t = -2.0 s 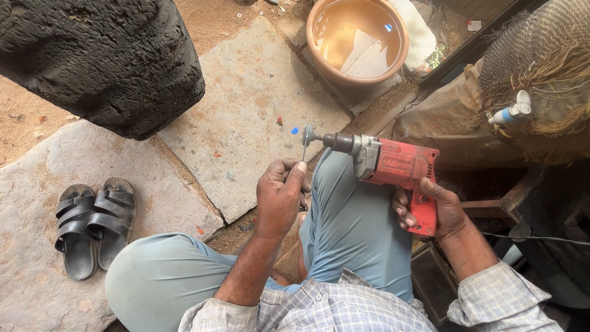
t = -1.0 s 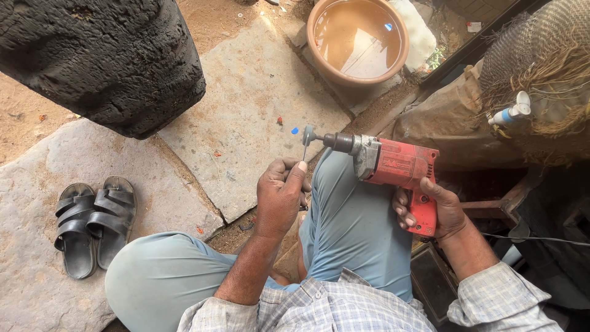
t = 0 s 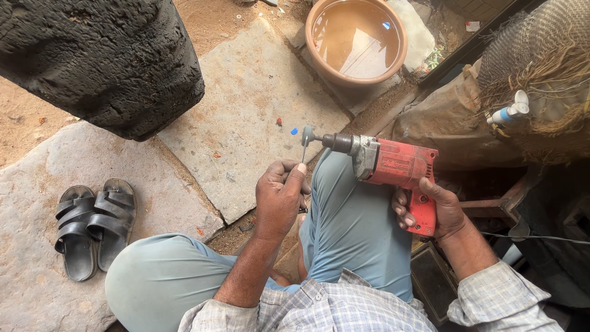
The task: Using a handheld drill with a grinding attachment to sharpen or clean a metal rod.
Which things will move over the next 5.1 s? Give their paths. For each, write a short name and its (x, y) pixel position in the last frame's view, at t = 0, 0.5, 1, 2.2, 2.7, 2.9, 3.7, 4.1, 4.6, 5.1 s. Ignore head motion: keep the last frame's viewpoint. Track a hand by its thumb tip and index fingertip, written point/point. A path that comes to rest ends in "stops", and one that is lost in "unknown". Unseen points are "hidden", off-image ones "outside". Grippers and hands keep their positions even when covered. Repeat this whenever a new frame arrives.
right hand: (428, 179)/(405, 197) (429, 179)/(406, 199) (428, 180)/(406, 198) (429, 179)/(398, 188) (429, 179)/(399, 189) (429, 179)/(398, 188) (429, 179)/(399, 188) (429, 180)/(398, 187) (430, 180)/(404, 196) (429, 180)/(406, 198)

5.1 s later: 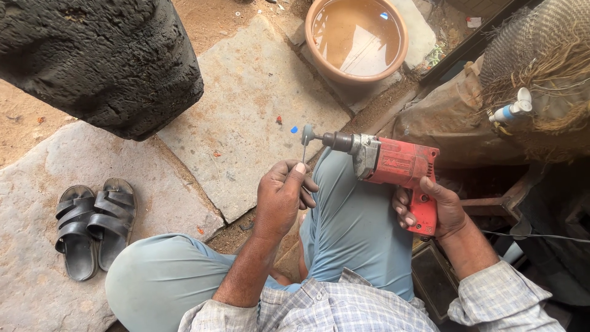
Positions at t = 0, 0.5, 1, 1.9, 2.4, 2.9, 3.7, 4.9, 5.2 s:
right hand: (430, 179)/(406, 198) (429, 180)/(407, 198) (429, 180)/(407, 198) (430, 180)/(407, 199) (429, 180)/(406, 198) (428, 180)/(406, 198) (429, 180)/(406, 199) (429, 181)/(397, 187) (428, 181)/(397, 187)

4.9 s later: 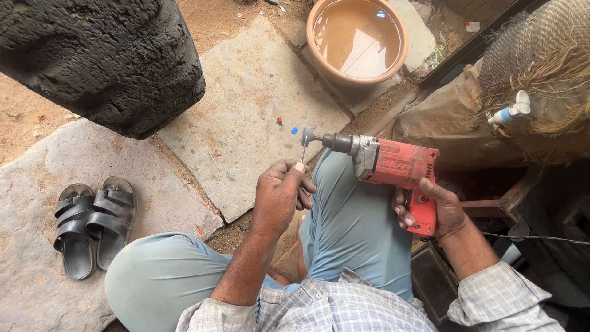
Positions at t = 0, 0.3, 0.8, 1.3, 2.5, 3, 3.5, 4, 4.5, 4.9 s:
thin metal rod: (303, 157) (302, 158) (303, 158) (298, 159) stops
left hand: (298, 166)/(307, 172) (297, 166)/(306, 171) (298, 167)/(306, 171) (291, 165)/(303, 171) (285, 163)/(296, 168) (289, 162)/(290, 163) (290, 165)/(290, 162) (292, 165)/(292, 162) (291, 166)/(292, 164) (292, 165)/(292, 173)

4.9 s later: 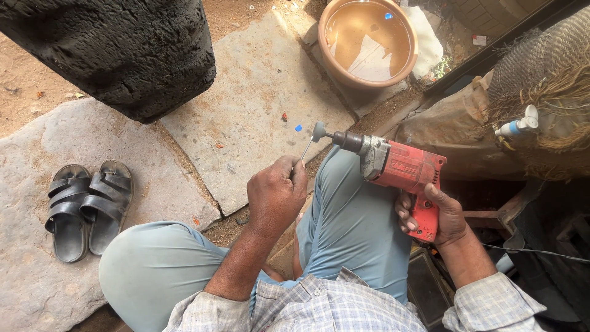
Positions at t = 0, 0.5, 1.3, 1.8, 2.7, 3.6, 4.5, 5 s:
right hand: (434, 186)/(409, 201) (434, 186)/(408, 200) (434, 186)/(408, 201) (433, 187)/(408, 201) (434, 186)/(405, 194) (434, 187)/(403, 190) (434, 187)/(405, 194) (434, 187)/(407, 199)

